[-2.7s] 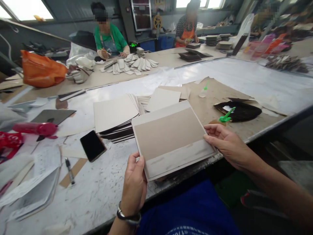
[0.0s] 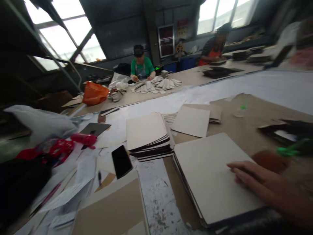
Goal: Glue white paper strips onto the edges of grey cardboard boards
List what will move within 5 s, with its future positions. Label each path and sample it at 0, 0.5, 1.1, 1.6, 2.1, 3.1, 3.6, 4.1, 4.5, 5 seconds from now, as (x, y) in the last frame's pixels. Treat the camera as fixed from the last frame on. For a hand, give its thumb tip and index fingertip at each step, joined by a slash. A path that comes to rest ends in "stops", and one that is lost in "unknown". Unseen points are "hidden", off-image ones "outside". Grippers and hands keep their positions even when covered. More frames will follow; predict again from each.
amber glue bottle with green nozzle: (269, 161) (269, 161) (276, 162) outside outside outside (282, 223) (263, 184) (236, 174) (233, 175)
right hand: (235, 175)/(229, 171) outside/(308, 178) (265, 161)/(284, 162) (304, 182)/outside outside/(267, 198) outside/(288, 207) outside/(293, 196) (263, 182)/(257, 163) (229, 179)/(229, 159) (227, 181)/(225, 162)

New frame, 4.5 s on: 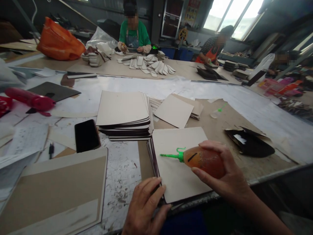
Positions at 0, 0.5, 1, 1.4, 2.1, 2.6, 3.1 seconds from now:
amber glue bottle with green nozzle: (204, 161) (202, 162) (206, 164) (199, 157) (211, 175) (232, 205) (244, 211)
left hand: (162, 202)/(165, 189) (162, 202)/(163, 188) (161, 202)/(162, 188) (161, 202)/(163, 189) (161, 202)/(163, 192) (163, 203)/(166, 196) (163, 204)/(167, 197)
right hand: (197, 165)/(203, 148) (195, 167)/(200, 150) (198, 172)/(203, 154) (190, 162)/(195, 146) (201, 183)/(204, 163) (221, 213)/(224, 190) (233, 219)/(234, 193)

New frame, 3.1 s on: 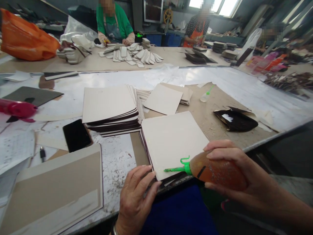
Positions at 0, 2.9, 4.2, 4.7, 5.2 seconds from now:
amber glue bottle with green nozzle: (217, 172) (281, 154) (274, 170) (270, 170) (252, 180)
right hand: (209, 181)/(208, 159) (266, 160)/(272, 142) (261, 174)/(267, 154) (257, 174)/(266, 155) (237, 183)/(247, 164)

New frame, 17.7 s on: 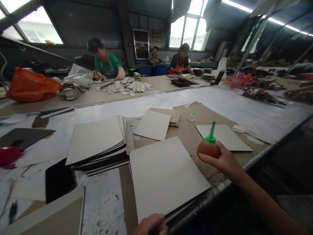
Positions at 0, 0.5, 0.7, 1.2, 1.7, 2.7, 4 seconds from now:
amber glue bottle with green nozzle: (208, 149) (195, 220) (189, 214) (177, 176) (163, 170) (158, 171) (186, 219)
right hand: (200, 155)/(204, 145) (190, 233)/(194, 190) (190, 223)/(198, 186) (172, 182)/(178, 161) (162, 176)/(162, 158) (161, 176)/(150, 168) outside/(173, 213)

